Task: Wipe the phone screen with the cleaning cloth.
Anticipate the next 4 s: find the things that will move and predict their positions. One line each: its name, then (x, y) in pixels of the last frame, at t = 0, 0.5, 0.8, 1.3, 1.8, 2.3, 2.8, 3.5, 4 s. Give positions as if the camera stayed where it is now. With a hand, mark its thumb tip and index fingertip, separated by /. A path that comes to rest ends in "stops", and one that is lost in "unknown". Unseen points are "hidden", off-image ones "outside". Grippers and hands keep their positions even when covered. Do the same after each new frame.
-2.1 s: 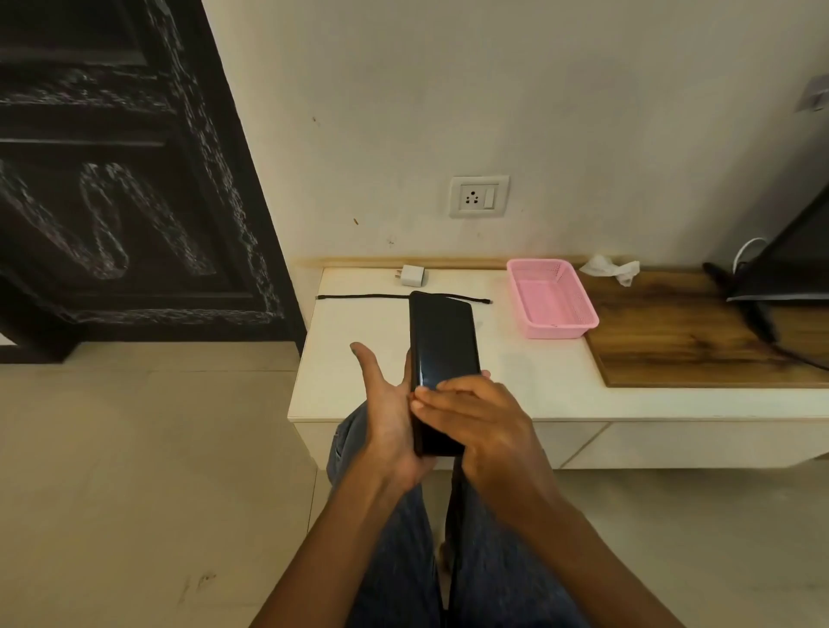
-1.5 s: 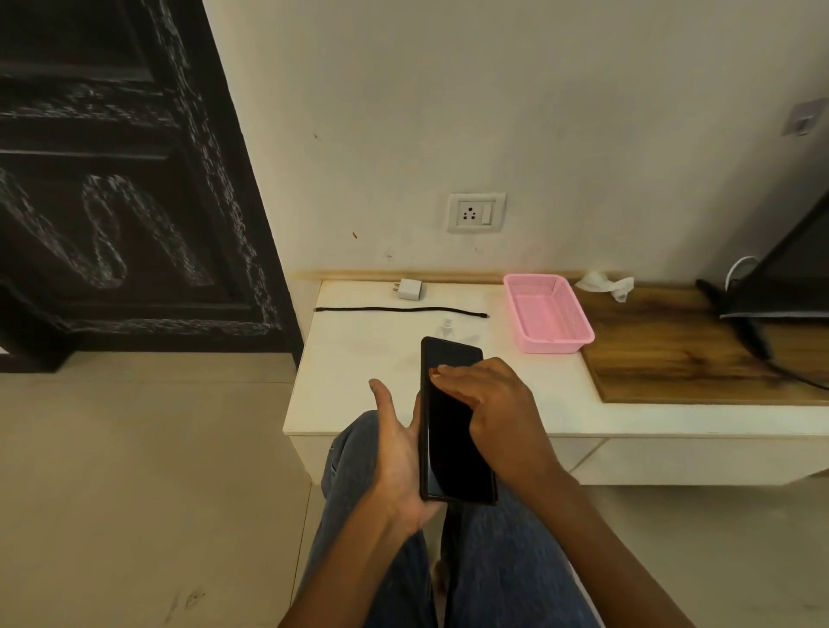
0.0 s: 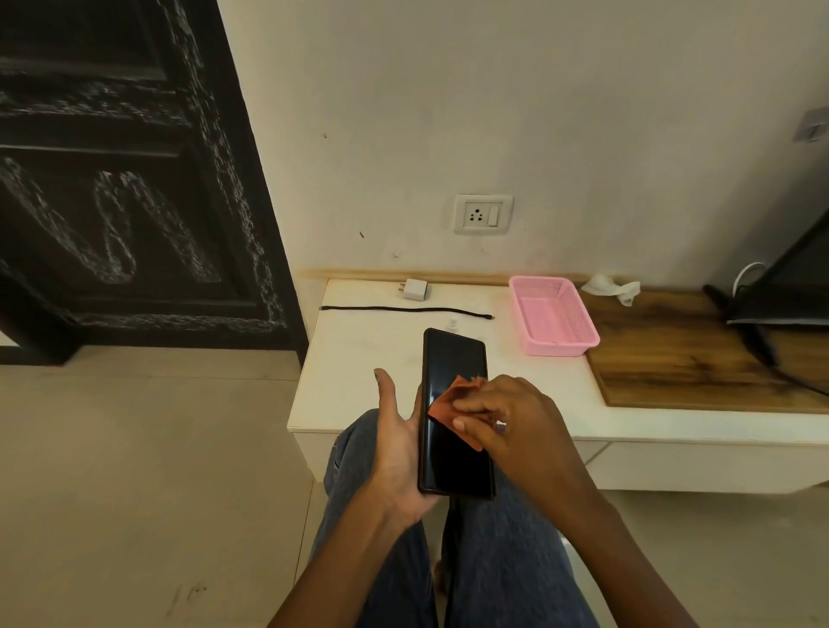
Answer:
black smartphone: (456, 412) (453, 412) (453, 414) (462, 420) (461, 419) (471, 424) stops
orange cleaning cloth: (453, 409) (498, 394) (501, 391) (552, 361) (506, 356) hidden hidden hidden hidden
left hand: (382, 369)/(474, 386) (384, 369)/(465, 380) (386, 372)/(466, 382) (391, 374)/(478, 384) (385, 371)/(476, 385) (404, 371)/(494, 389) (433, 379)/(498, 392) (451, 387)/(506, 407) (458, 389)/(511, 405)
right hand: (453, 417)/(452, 400) (519, 377)/(509, 384) (517, 372)/(495, 358) (530, 351)/(541, 334) (493, 428)/(484, 372) (508, 420)/(502, 366) (521, 418)/(516, 369) (501, 397)/(506, 359) (484, 380)/(476, 341)

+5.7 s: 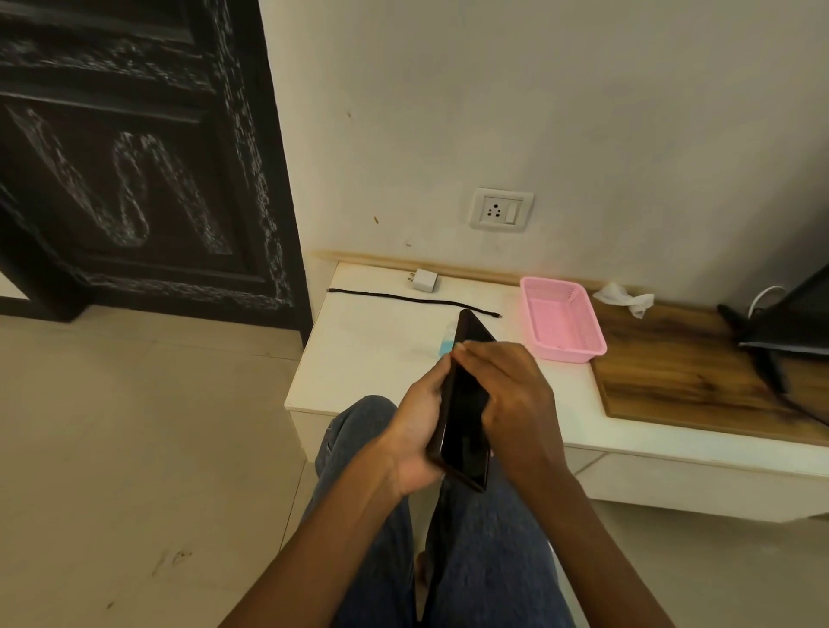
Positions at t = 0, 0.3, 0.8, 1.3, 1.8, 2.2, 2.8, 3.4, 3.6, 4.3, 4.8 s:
black smartphone: (465, 401) (454, 403) (451, 396) (436, 375) (425, 371) (426, 379) (425, 376) (431, 373) (431, 373) (436, 371) (441, 378)
left hand: (455, 355)/(498, 375) (446, 357)/(485, 373) (434, 358)/(481, 376) (415, 347)/(461, 367) (398, 345)/(448, 357) (403, 358)/(455, 375) (391, 353)/(449, 363) (399, 349)/(446, 363) (400, 349)/(456, 364) (408, 342)/(461, 363) (417, 347)/(462, 357)
right hand: (470, 390)/(463, 354) (475, 400)/(446, 370) (475, 400)/(440, 380) (453, 417)/(419, 394) (461, 423)/(433, 406) (442, 420)/(413, 407) (447, 423)/(427, 407) (495, 416)/(477, 380) (492, 411)/(475, 378) (486, 401)/(474, 385) (500, 356)/(484, 340)

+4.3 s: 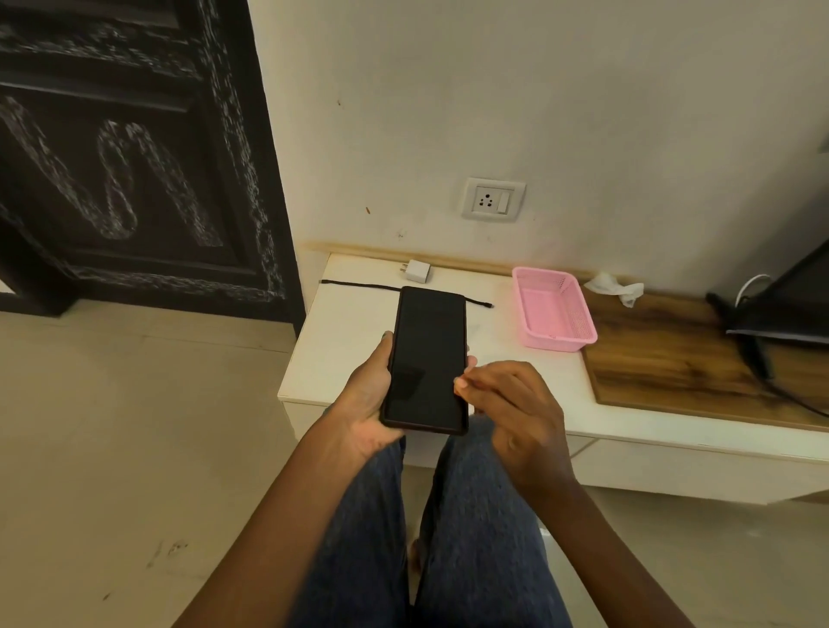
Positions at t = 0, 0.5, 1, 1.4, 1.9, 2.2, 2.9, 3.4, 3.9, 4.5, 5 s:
black smartphone: (427, 359) (432, 366) (433, 382) (441, 372) (446, 390) (449, 393) (433, 398) (413, 370) (411, 364) (413, 378) (389, 371)
orange cleaning cloth: hidden hidden hidden hidden hidden hidden (439, 318) (399, 410) (427, 358) (427, 322) (387, 411)
left hand: (400, 330)/(452, 350) (408, 334)/(452, 344) (405, 349)/(455, 367) (412, 340)/(466, 356) (420, 354)/(472, 375) (426, 355)/(472, 377) (421, 355)/(465, 378) (371, 347)/(435, 373) (381, 337)/(437, 354) (389, 344)/(438, 363) (352, 344)/(409, 357)
right hand: (476, 388)/(465, 371) (490, 343)/(475, 328) (491, 381)/(473, 356) (502, 360)/(490, 345) (520, 336)/(501, 322) (506, 313)/(497, 298) (438, 357)/(428, 331) (400, 456)/(376, 426) (435, 387)/(412, 358) (417, 352)/(409, 321) (377, 452)/(355, 416)

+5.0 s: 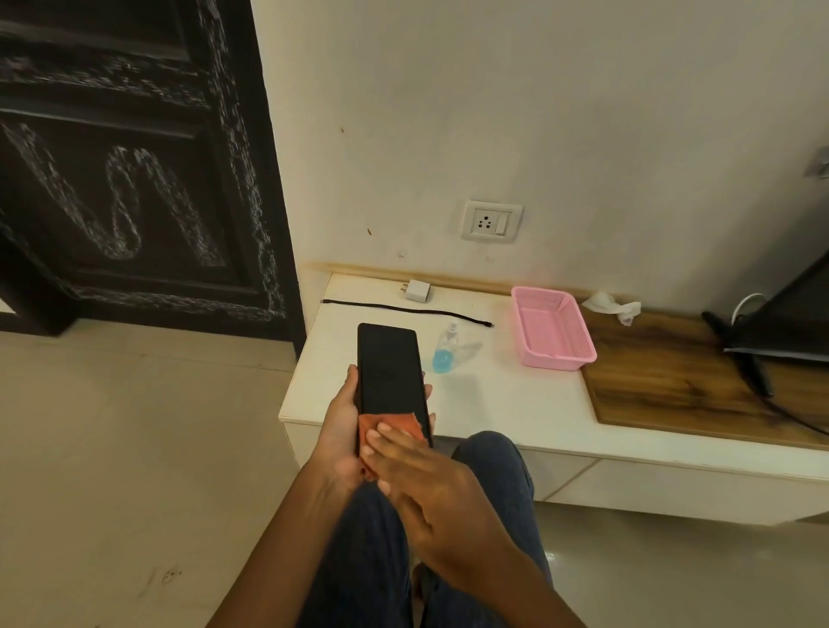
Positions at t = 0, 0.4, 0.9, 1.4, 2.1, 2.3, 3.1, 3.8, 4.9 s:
black smartphone: (392, 392) (399, 375) (427, 399) (408, 390) (416, 376) (429, 382) (418, 381) (401, 368) (406, 357)
orange cleaning cloth: (391, 434) (421, 393) (432, 326) (397, 388) (492, 316) (450, 293) (439, 353) (432, 416) (503, 415)
left hand: (356, 365)/(411, 378) (364, 353)/(425, 368) (400, 362)/(450, 378) (384, 366)/(434, 384) (385, 345)/(438, 360) (400, 351)/(449, 364) (390, 350)/(446, 370) (367, 345)/(415, 361) (378, 330)/(422, 341)
right hand: (381, 475)/(360, 438) (422, 426)/(405, 392) (433, 343)/(424, 320) (386, 421)/(372, 389) (510, 291)/(496, 301) (461, 287)/(447, 285) (435, 379)/(425, 353) (421, 437)/(414, 418) (536, 402)/(508, 378)

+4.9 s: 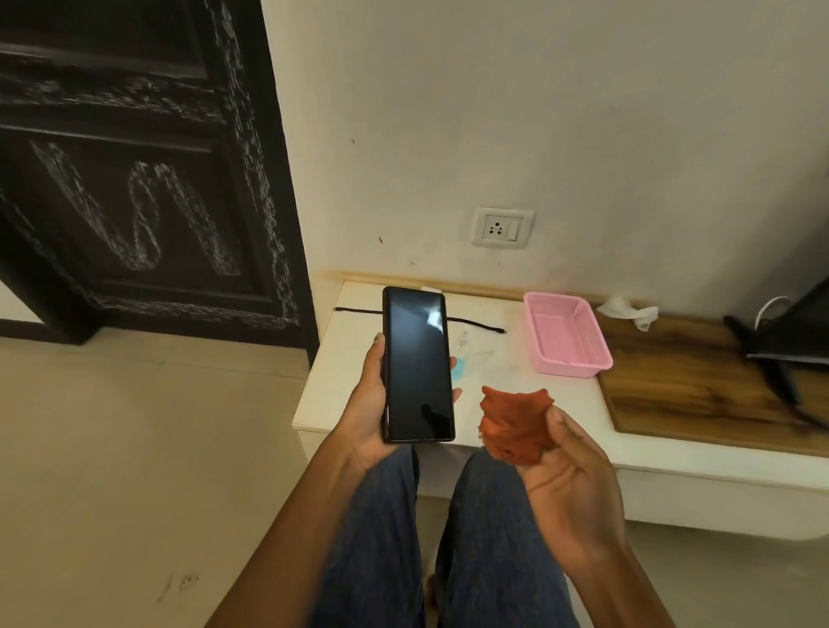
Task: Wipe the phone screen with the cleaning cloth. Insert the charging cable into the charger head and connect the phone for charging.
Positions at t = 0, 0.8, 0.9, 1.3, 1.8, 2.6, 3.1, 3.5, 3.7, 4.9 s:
black smartphone: (417, 365) (419, 369) (421, 370) (420, 380) (414, 370) (412, 380) stops
orange cleaning cloth: (516, 425) (523, 429) (524, 429) (524, 431) (512, 407) (485, 392) (476, 396) stops
white charger head: (431, 289) (431, 289) (431, 289) (431, 289) (431, 289) (431, 289) (431, 289) (431, 289) (431, 289) (377, 340)
left hand: (389, 339)/(433, 349) (393, 340)/(435, 352) (393, 343)/(435, 352) (385, 356)/(432, 371) (394, 347)/(415, 365) (393, 351)/(385, 365) (392, 358)/(398, 360) (380, 371)/(366, 360) (382, 373)/(367, 360) (388, 366)/(360, 349)
right hand: (549, 412)/(520, 387) (560, 420)/(534, 396) (560, 421)/(533, 395) (555, 423)/(528, 404) (533, 400)/(514, 391) (496, 384)/(492, 388) (494, 403)/(500, 395) (485, 321)/(480, 315) (451, 301)/(449, 293) (369, 358)/(364, 322)

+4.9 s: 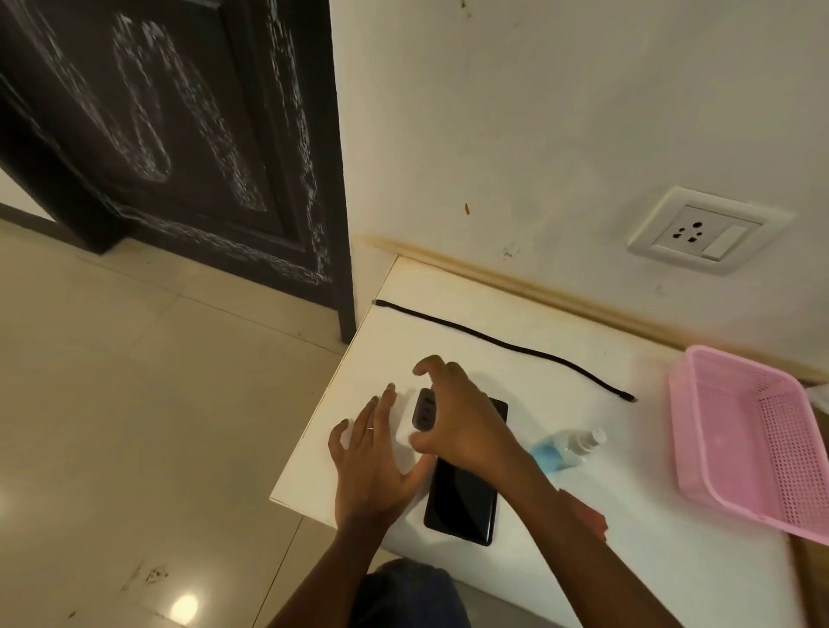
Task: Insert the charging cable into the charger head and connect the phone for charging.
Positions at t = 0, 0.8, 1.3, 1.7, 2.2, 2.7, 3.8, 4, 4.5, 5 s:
white charger head: (425, 409) (414, 427) (413, 426) (414, 424) (411, 427) (411, 427) (412, 424) (428, 385) (628, 243) (686, 267)
black charging cable: (505, 344) (502, 344) (526, 373) (534, 377) (542, 387) (532, 393) (521, 376) (537, 367) (638, 280) (643, 398)
left hand: (435, 440)/(396, 389) (425, 435)/(398, 392) (426, 430)/(400, 400) (427, 431)/(401, 402) (423, 436)/(398, 402) (422, 436)/(400, 401) (426, 433)/(387, 387) (420, 431)/(376, 384) (420, 424)/(384, 395) (418, 425)/(385, 416)
right hand: (405, 435)/(410, 364) (388, 306)/(394, 289) (411, 341)/(412, 339) (417, 335)/(414, 327) (425, 408)/(418, 401) (423, 414)/(417, 411) (404, 433)/(418, 389) (414, 404)/(441, 355) (594, 256)/(655, 247) (645, 271)/(706, 281)

